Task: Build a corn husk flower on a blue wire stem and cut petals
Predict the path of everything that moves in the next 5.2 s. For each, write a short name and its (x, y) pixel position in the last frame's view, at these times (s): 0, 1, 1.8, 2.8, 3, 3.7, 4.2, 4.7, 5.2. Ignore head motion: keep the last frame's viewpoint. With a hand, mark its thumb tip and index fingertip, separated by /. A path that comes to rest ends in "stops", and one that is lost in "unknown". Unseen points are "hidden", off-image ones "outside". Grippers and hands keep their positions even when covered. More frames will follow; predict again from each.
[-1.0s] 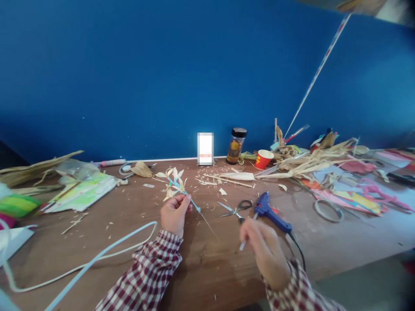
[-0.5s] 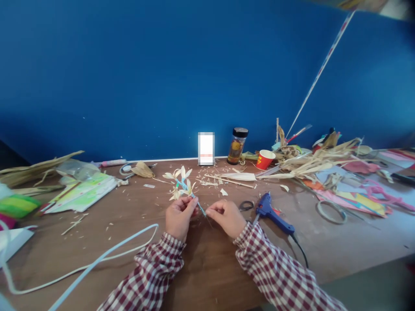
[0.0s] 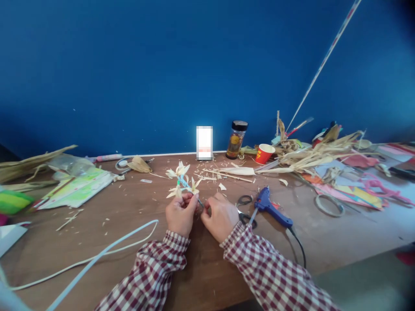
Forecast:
corn husk flower on a blue wire stem: (185, 184) (193, 185) (216, 183) (211, 191) (201, 191) (191, 185) (189, 185) (189, 185) (188, 181)
left hand: (198, 195)/(194, 197) (206, 200)/(201, 203) (217, 211)/(215, 212) (210, 203)/(214, 201) (209, 203)/(209, 202) (199, 196)/(201, 192) stops
right hand: (206, 211)/(205, 210) (211, 199)/(211, 198) (215, 201)/(218, 196) (213, 207)/(220, 202) (209, 206)/(216, 204) (205, 210)/(207, 213) (222, 190)/(222, 205) (214, 199)/(212, 198) (212, 197)/(210, 202)

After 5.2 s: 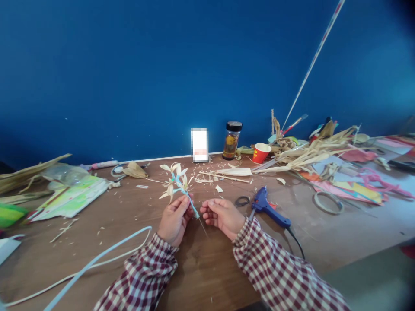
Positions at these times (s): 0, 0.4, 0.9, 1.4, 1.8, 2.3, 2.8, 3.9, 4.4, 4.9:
left hand: (191, 198)/(192, 195) (192, 199)/(191, 195) (193, 200)/(193, 196) (195, 201)/(194, 197) (194, 201)/(193, 199) (194, 199)/(192, 198) (189, 197)/(186, 199) (186, 196)/(183, 197) (186, 196)/(184, 197) (190, 198)/(187, 200)
right hand: (206, 200)/(205, 205) (210, 198)/(207, 200) (200, 212)/(199, 213) (200, 213)/(201, 214) (202, 213)/(200, 213) (200, 210)/(200, 217) (207, 203)/(202, 204) (208, 201)/(208, 203) (212, 196)/(215, 208) (203, 203)/(199, 220)

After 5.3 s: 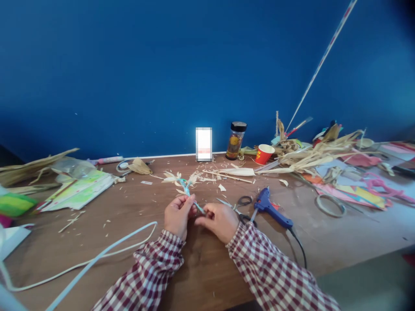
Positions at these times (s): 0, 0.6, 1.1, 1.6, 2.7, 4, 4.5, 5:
left hand: (195, 196)/(191, 199) (197, 197)/(195, 199) (196, 196)/(193, 198) (194, 195)/(191, 197) (200, 198)/(200, 199) (200, 198)/(202, 199) (198, 197)/(198, 197) (202, 202)/(202, 204)
right hand: (197, 219)/(202, 216) (201, 207)/(200, 220) (199, 213)/(205, 220) (204, 205)/(201, 218) (200, 206)/(200, 220) (202, 205)/(197, 224) (200, 209)/(194, 223) (203, 203)/(201, 201)

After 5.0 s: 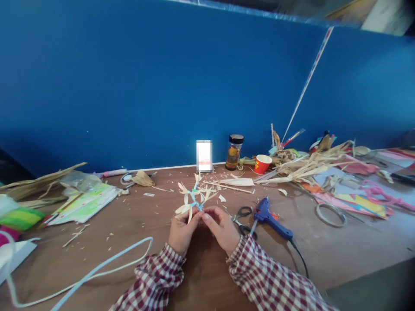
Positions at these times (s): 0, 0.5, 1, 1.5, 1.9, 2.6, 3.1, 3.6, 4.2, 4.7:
corn husk flower on a blue wire stem: (194, 200) (206, 199) (196, 204) (181, 192) (175, 178) (166, 196) (168, 195) (166, 153) (126, 165) (113, 170)
left hand: (203, 213)/(203, 216) (207, 215)/(205, 206) (198, 212)/(195, 210) (184, 207)/(177, 193) (176, 197)/(181, 202) (168, 201)/(171, 198) (171, 202)/(170, 204) (154, 196)/(163, 205) (164, 202)/(169, 212) (157, 200)/(164, 209)
right hand: (204, 214)/(202, 212) (211, 210)/(210, 211) (197, 212)/(202, 216) (185, 202)/(187, 203) (177, 188)/(182, 189) (171, 205)/(175, 201) (172, 209)/(176, 209) (168, 163)/(174, 166) (145, 168)/(143, 167) (128, 172)/(128, 172)

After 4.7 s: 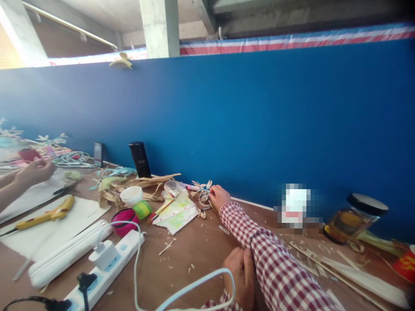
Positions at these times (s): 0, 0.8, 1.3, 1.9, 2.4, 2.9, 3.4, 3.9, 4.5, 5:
corn husk flower on a blue wire stem: (202, 190) (208, 196) (208, 196) (207, 195) (204, 191) (206, 181) (298, 252) (279, 256) (280, 256) (276, 259)
left hand: (245, 252)/(252, 269) (282, 283)/(287, 285) (269, 271)/(268, 261) (227, 236)/(223, 222) (221, 236)/(215, 223) (225, 238)/(220, 223) (249, 262)/(251, 248) (267, 272)/(269, 261) (267, 278)/(276, 275) (266, 272)/(266, 260)
right hand: (210, 194)/(210, 194) (290, 295)/(287, 300) (302, 303)/(286, 279) (232, 203)/(229, 197) (208, 193)/(210, 193) (210, 184)/(212, 184) (304, 253)/(298, 240) (298, 271)/(291, 264) (295, 268)/(291, 265) (297, 275)/(289, 269)

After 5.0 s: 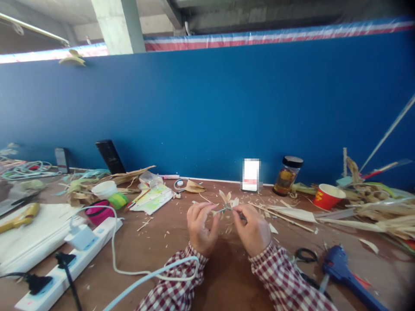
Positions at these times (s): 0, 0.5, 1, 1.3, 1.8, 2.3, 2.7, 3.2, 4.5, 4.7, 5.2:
corn husk flower on a blue wire stem: (226, 207) (227, 208) (232, 204) (231, 207) (221, 219) (219, 227) (222, 232) (223, 228) (222, 223) (222, 224) (229, 189)
left hand: (215, 214)/(215, 207) (215, 213)/(213, 203) (213, 212)/(214, 206) (217, 214)/(217, 207) (210, 205)/(211, 202) (217, 217)/(211, 212) (220, 222)/(218, 220) (221, 220)/(222, 217) (223, 218)/(222, 210) (222, 217)/(222, 211) (210, 208)/(209, 203)
right hand: (236, 211)/(233, 210) (236, 211)/(233, 210) (241, 206)/(239, 207) (238, 207)/(236, 210) (231, 216)/(229, 219) (226, 224)/(225, 228) (229, 226)/(229, 231) (229, 224)/(230, 230) (229, 219)/(229, 224) (228, 219)/(229, 225) (238, 196)/(234, 191)

